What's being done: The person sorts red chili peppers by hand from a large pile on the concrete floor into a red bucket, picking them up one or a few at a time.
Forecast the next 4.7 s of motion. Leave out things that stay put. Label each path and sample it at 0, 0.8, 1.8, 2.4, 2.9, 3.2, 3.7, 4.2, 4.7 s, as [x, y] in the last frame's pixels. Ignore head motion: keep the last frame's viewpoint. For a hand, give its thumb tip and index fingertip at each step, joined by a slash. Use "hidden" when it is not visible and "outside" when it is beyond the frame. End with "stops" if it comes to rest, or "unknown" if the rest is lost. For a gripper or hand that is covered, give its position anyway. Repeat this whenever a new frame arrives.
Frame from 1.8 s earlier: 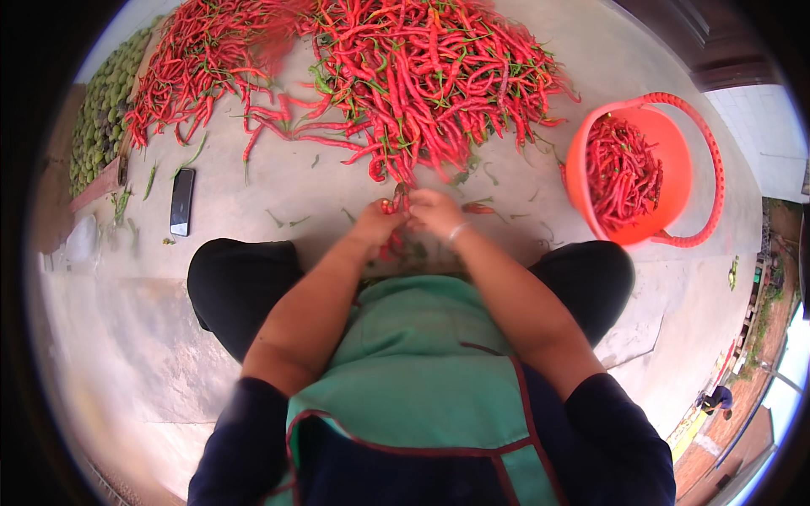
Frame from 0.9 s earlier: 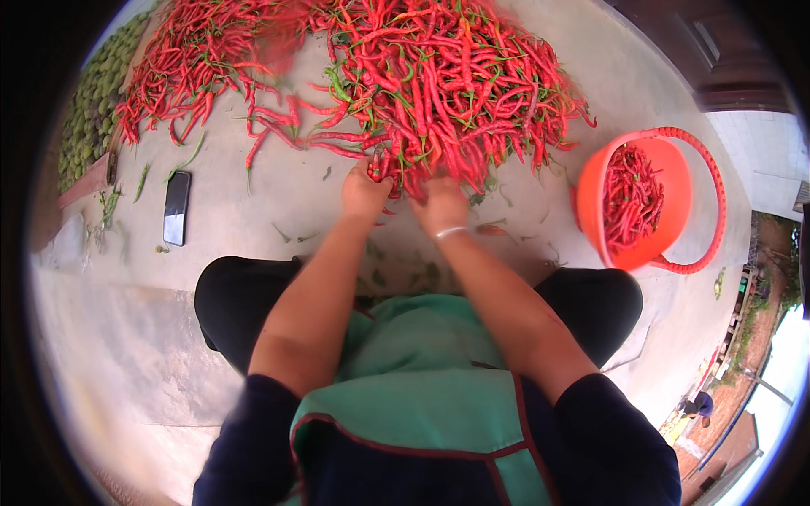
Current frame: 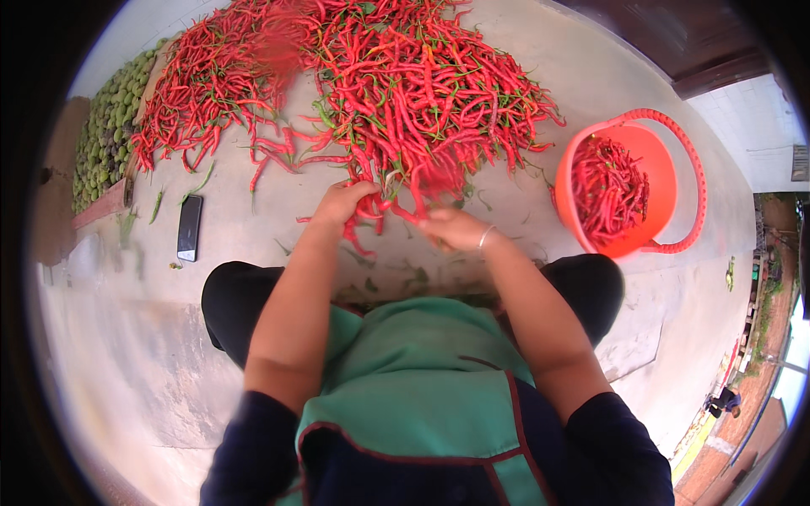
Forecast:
bunch of red chili peppers: [367, 209] [417, 228] [430, 225] [435, 240] [409, 236] [415, 234] [458, 208] [636, 211] hidden
long red chili pepper: [308, 220] [308, 220] [308, 220] [308, 220] [308, 220] [308, 220] [308, 220] [326, 223] [344, 225]
left hand: [377, 186]/[375, 193] [434, 212]/[442, 209] [439, 241]/[430, 217] [435, 258]/[438, 234] [424, 213]/[434, 204] [421, 213]/[444, 201] [477, 192]/[482, 182] [562, 129]/[556, 135] [322, 224]/[331, 215]
right hand: [423, 224]/[428, 232] [460, 241]/[458, 230] [472, 211]/[472, 195] [471, 212]/[467, 219] [497, 206]/[503, 192] [440, 248]/[434, 241] [480, 236]/[480, 239] [476, 257]/[471, 256] [418, 228]/[412, 220]

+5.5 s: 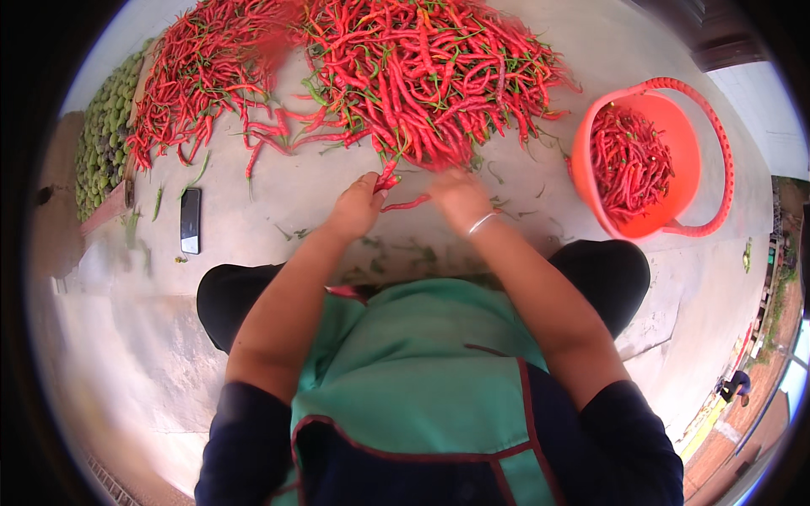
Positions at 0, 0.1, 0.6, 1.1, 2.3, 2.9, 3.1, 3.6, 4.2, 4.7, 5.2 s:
bunch of red chili peppers: [385, 181] [398, 187] [421, 216] [403, 216] [388, 207] [416, 174] [415, 188] [355, 180] [428, 180] [440, 213] [436, 208]
left hand: [383, 194]/[381, 188] [399, 197]/[396, 194] [430, 230]/[429, 233] [414, 229]/[411, 231] [409, 214]/[405, 216] [428, 188]/[424, 168] [427, 197]/[418, 186] [375, 175]/[371, 176] [433, 176]/[430, 159] [461, 227]/[462, 203] [456, 218]/[453, 206]
right hand: [437, 194]/[439, 193] [432, 200]/[434, 197] [447, 201]/[443, 196] [472, 221]/[473, 214] [442, 216]/[441, 214] [436, 173]/[434, 169] [457, 195]/[451, 183] [391, 153]/[402, 142] [461, 189]/[461, 181] [480, 186]/[478, 172] [464, 183]/[463, 187]

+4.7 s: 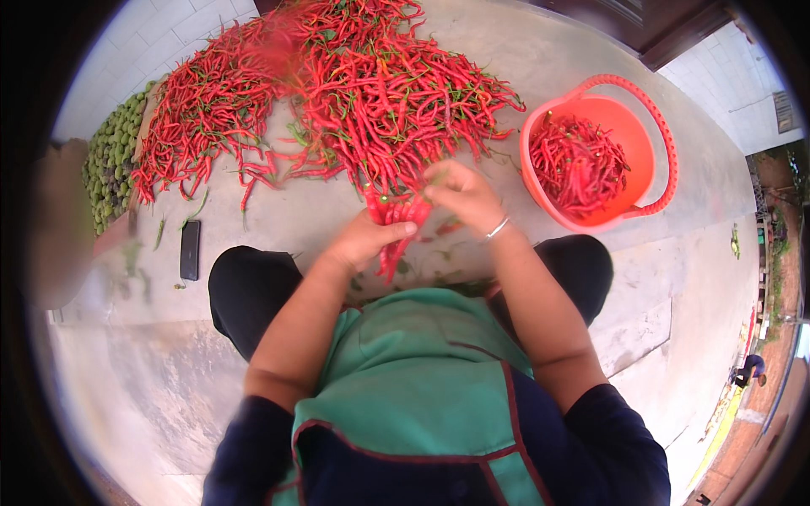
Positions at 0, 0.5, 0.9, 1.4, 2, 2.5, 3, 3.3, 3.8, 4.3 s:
bunch of red chili peppers: [397, 219] [397, 219] [393, 221] [616, 166] hidden hidden hidden hidden hidden hidden
bunch of red chili peppers: hidden hidden hidden hidden [404, 231] [379, 224] [397, 223] [377, 206] [355, 200] [364, 195]
curved red chili pepper: [419, 237] [419, 237] [419, 237] [418, 233] [403, 230] hidden hidden hidden hidden hidden
left hand: [414, 226]/[415, 209] [413, 224]/[410, 215] [411, 214]/[410, 210] [490, 132]/[487, 136] [397, 229]/[402, 217] [382, 224]/[385, 227] [392, 221]/[392, 213] [379, 210]/[378, 215] [363, 201]/[364, 206] [372, 193]/[373, 196]
right hand: [425, 189]/[424, 180] [415, 193]/[416, 197] [446, 224]/[446, 220] [440, 257]/[437, 254] [412, 237]/[412, 232] [416, 223]/[417, 220] [413, 221]/[416, 217] [407, 205]/[410, 192] [403, 186]/[398, 176] [426, 187]/[423, 174]

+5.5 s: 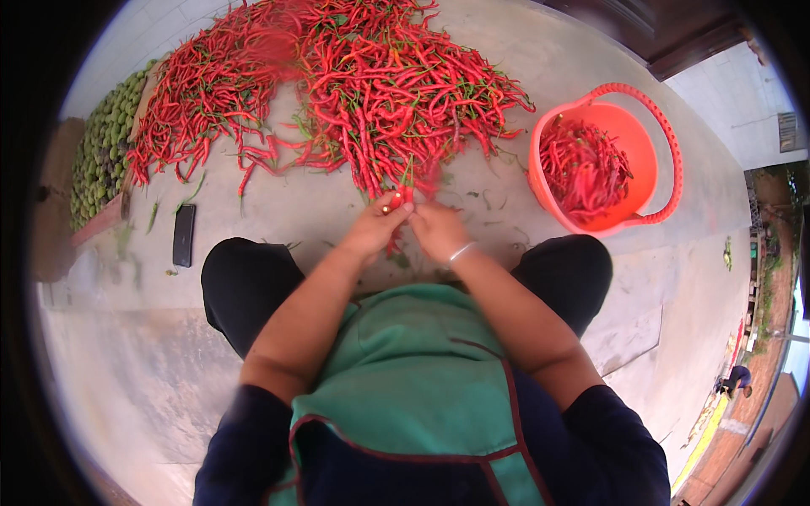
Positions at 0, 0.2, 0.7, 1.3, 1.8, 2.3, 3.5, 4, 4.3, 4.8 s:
bunch of red chili peppers: [399, 206] [406, 215] [404, 248] [365, 216] [393, 225] [344, 214] hidden hidden hidden hidden
left hand: [409, 203]/[414, 200] [415, 214]/[420, 210] [414, 237]/[414, 242] [381, 210]/[379, 210] [407, 227]/[405, 225] [363, 218]/[362, 218] [400, 184]/[405, 186] [409, 214]/[411, 201] [400, 213]/[405, 200] [412, 212]/[422, 209]
right hand: [412, 214]/[419, 216] [424, 194]/[418, 189] [419, 220]/[425, 220] [399, 213]/[403, 206] [413, 206]/[413, 205] [390, 238]/[388, 234] [437, 218]/[440, 214] [427, 238]/[437, 233] [432, 220]/[436, 220] [417, 243]/[423, 236]

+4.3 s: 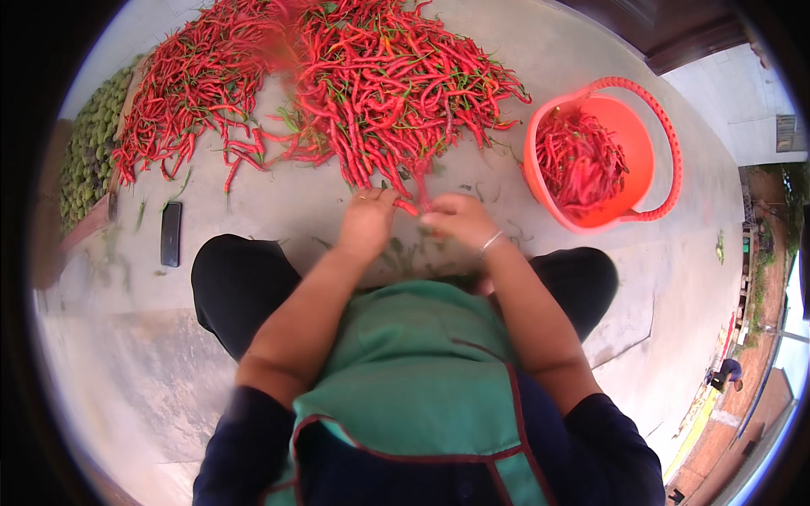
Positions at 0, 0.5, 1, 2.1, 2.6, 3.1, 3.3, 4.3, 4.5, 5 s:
bunch of red chili peppers: [406, 206] [402, 219] [405, 230] [391, 208] [402, 228] [394, 221] [372, 197] [370, 172] [358, 163] [387, 204]
red chili peppers on a branching green stem: hidden hidden hidden hidden hidden hidden hidden [412, 99] [406, 151] [448, 161]
left hand: [391, 209]/[396, 196] [404, 208]/[414, 205] [412, 224]/[421, 225] [392, 211]/[394, 197] [411, 242]/[413, 240] [406, 231]/[407, 234] [387, 205]/[388, 207] [390, 170]/[383, 168] [384, 158]/[377, 149] [404, 190]/[410, 188]
right hand: [424, 216]/[429, 216] [409, 239]/[415, 232] [418, 204]/[418, 212] [416, 211]/[420, 210] [420, 238]/[428, 246] [422, 217]/[423, 234] [435, 207]/[433, 200] [481, 78]/[493, 91] [451, 138]/[469, 140] [475, 144]/[471, 147]

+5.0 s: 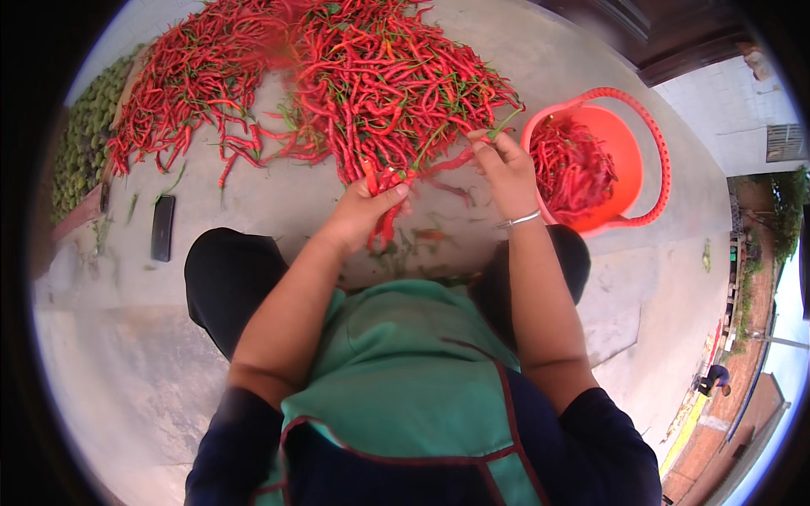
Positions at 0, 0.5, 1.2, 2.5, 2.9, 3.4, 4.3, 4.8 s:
bunch of red chili peppers: [383, 202] [397, 221] [392, 249] [354, 212] [370, 212] [377, 207] hidden hidden
red chili peppers on a branching green stem: [445, 162] [415, 204] hidden hidden hidden hidden hidden hidden
left hand: [401, 188]/[407, 188] [411, 204]/[416, 204] [410, 230]/[408, 233] [362, 194]/[361, 192] [382, 194]/[380, 186] [388, 192]/[389, 186] [330, 183]/[327, 183] [362, 175]/[368, 170]
right hand: [473, 146]/[468, 149] [425, 188]/[416, 195] [423, 226]/[426, 224] [383, 164]/[391, 156] [391, 211]/[396, 205] [380, 244]/[382, 241] [384, 201]/[388, 188] [378, 189]/[387, 183]

